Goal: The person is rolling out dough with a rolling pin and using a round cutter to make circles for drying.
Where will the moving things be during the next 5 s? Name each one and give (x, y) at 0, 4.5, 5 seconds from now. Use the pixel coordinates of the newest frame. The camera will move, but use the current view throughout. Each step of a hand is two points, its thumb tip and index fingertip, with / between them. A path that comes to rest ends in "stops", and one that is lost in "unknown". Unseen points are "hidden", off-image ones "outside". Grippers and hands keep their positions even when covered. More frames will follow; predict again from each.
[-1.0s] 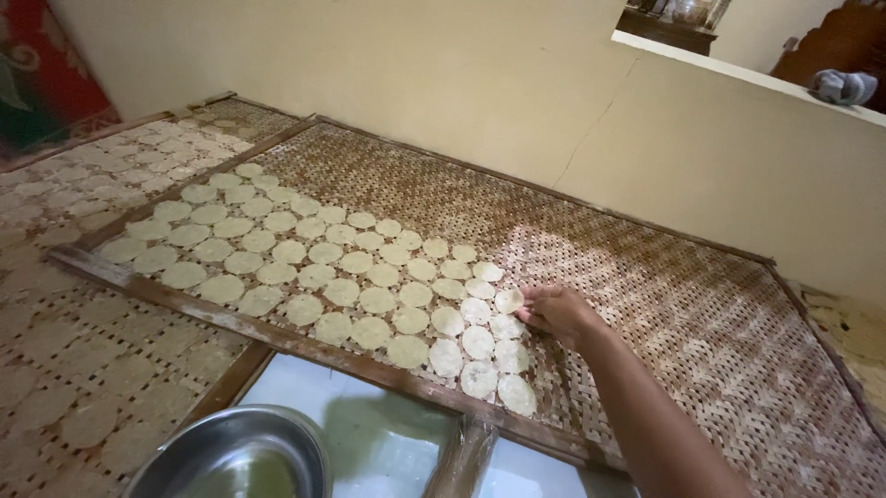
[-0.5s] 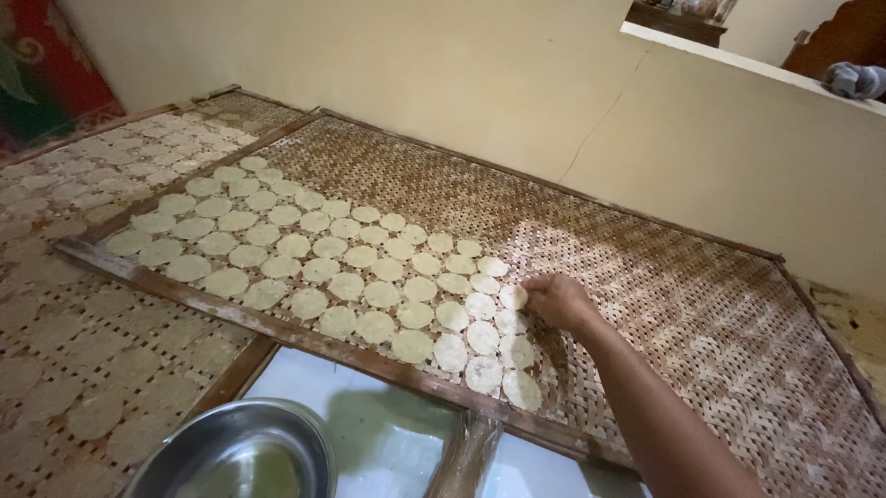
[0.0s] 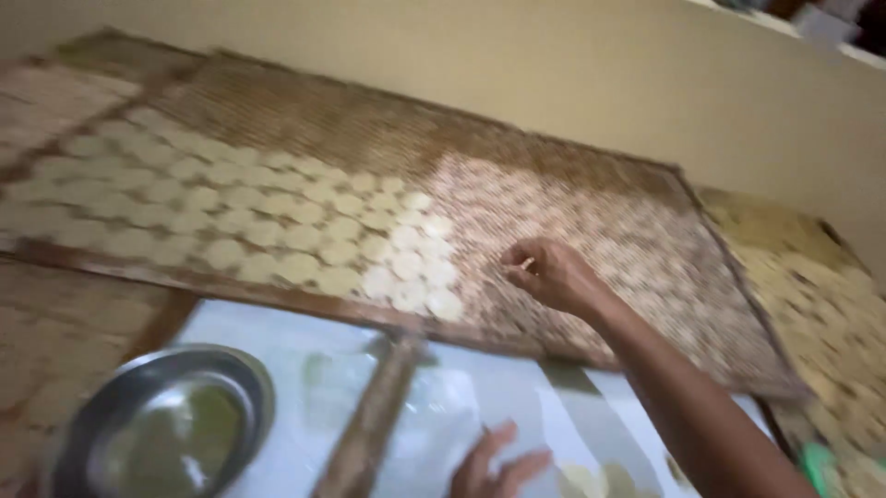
right hand: (515, 277)/(511, 270) (462, 209)/(457, 196) (475, 218)/(453, 190)

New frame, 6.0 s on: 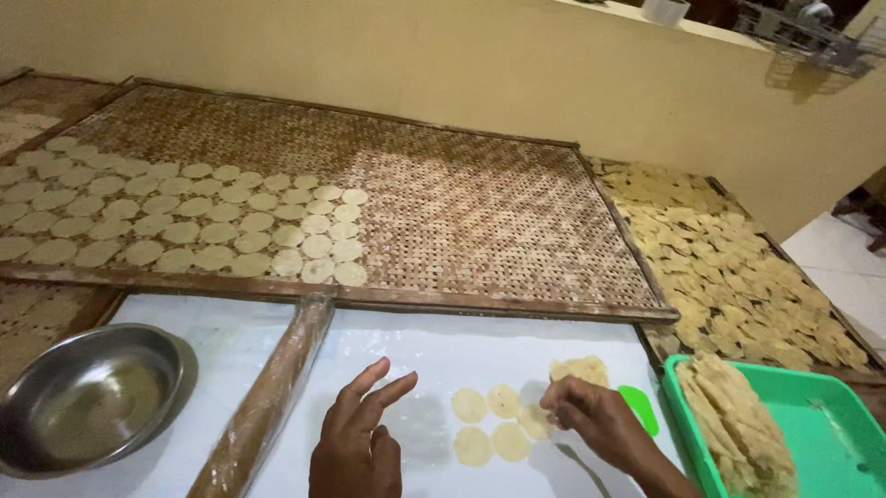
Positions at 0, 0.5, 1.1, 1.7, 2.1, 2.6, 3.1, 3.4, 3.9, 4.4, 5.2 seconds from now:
round dough disc: (534, 421) (521, 417) (516, 408) (531, 405) (532, 366) (387, 280) (381, 276) stops
left hand: (376, 454)/(412, 392) (404, 438)/(437, 383) (410, 443)/(444, 387) (403, 441)/(439, 384) (368, 431)/(396, 375) (350, 392)/(360, 373) (366, 397)/(372, 376) (366, 398)/(373, 379) (362, 398)/(372, 379) (363, 406)/(376, 377) (358, 405)/(380, 375)
right hand: (555, 409)/(549, 413) (536, 436)/(538, 424) (528, 421)/(517, 411) (543, 394)/(530, 380) (541, 344)/(526, 340) (392, 262)/(381, 253) (386, 259)/(377, 258) (387, 260)/(381, 261) (400, 274)/(383, 265) (394, 302)/(393, 300) (399, 283)/(402, 285)

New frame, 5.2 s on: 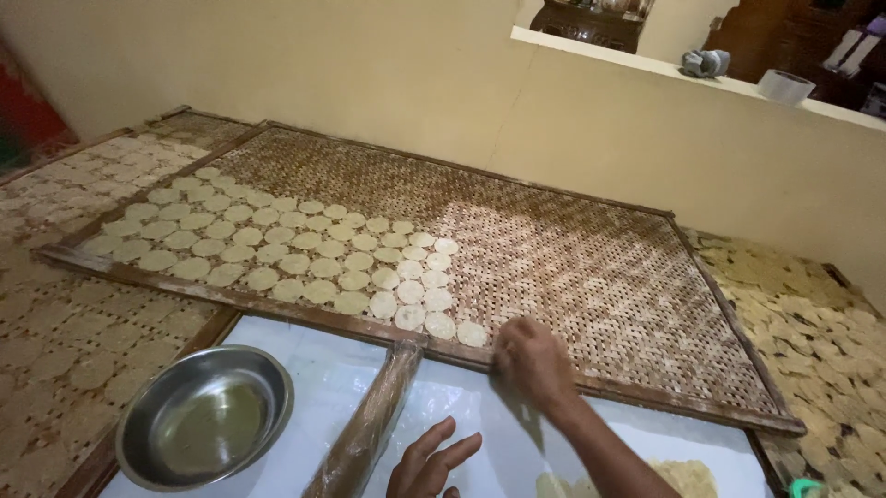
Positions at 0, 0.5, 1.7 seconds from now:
left hand: (457, 480)/(479, 450) (452, 494)/(475, 453) outside/(490, 458)
right hand: (498, 348)/(500, 350) (726, 466)/(668, 451) outside

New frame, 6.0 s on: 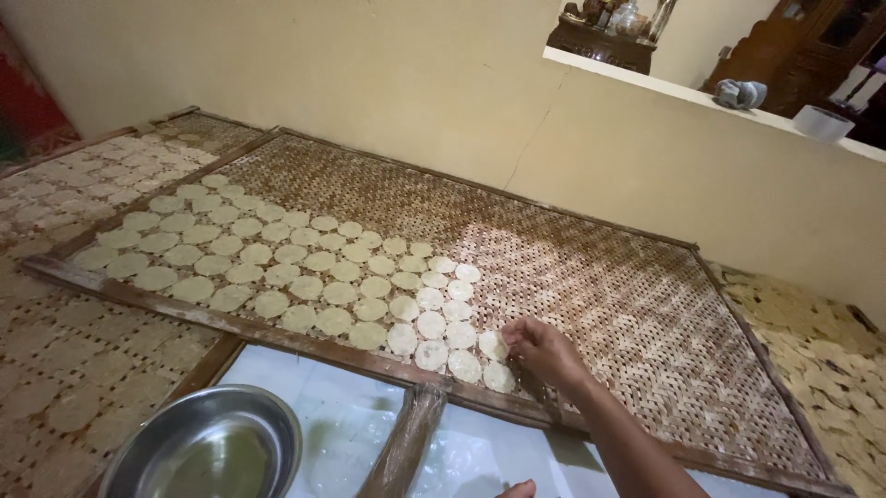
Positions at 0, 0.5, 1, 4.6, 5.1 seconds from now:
round dough disc: hidden outside outside (482, 303) (482, 308)
right hand: (516, 340)/(503, 338) (544, 373)/(533, 365) outside (503, 299)/(494, 292) (510, 315)/(491, 305)

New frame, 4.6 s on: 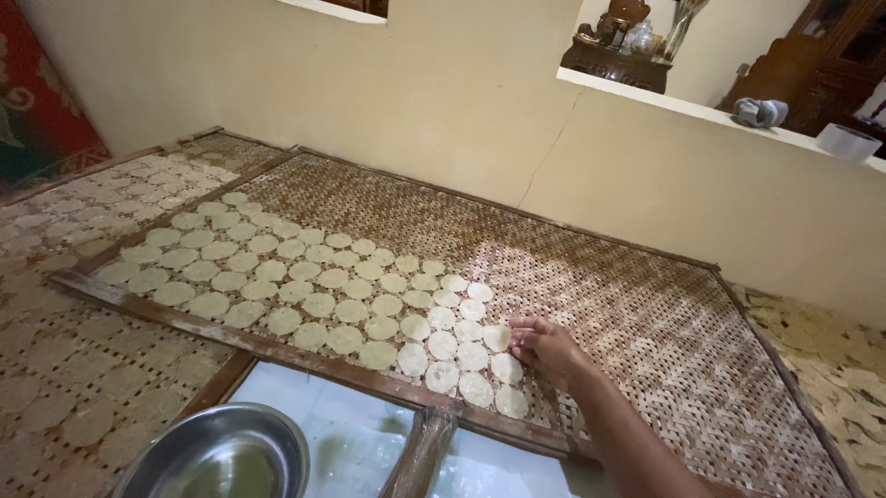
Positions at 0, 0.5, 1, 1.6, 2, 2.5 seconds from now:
right hand: (519, 333)/(510, 325) (526, 351)/(507, 340) (544, 364)/(522, 355) outside outside outside

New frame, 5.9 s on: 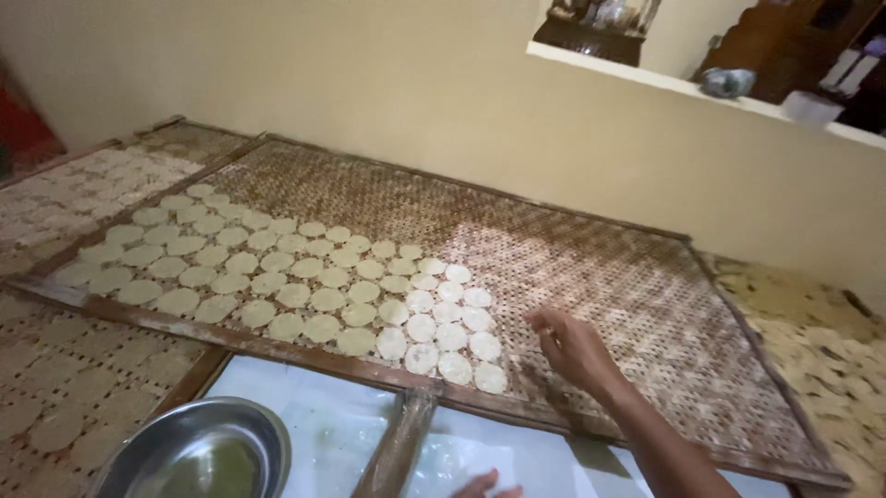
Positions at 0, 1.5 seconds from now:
right hand: (546, 337)/(530, 325) outside

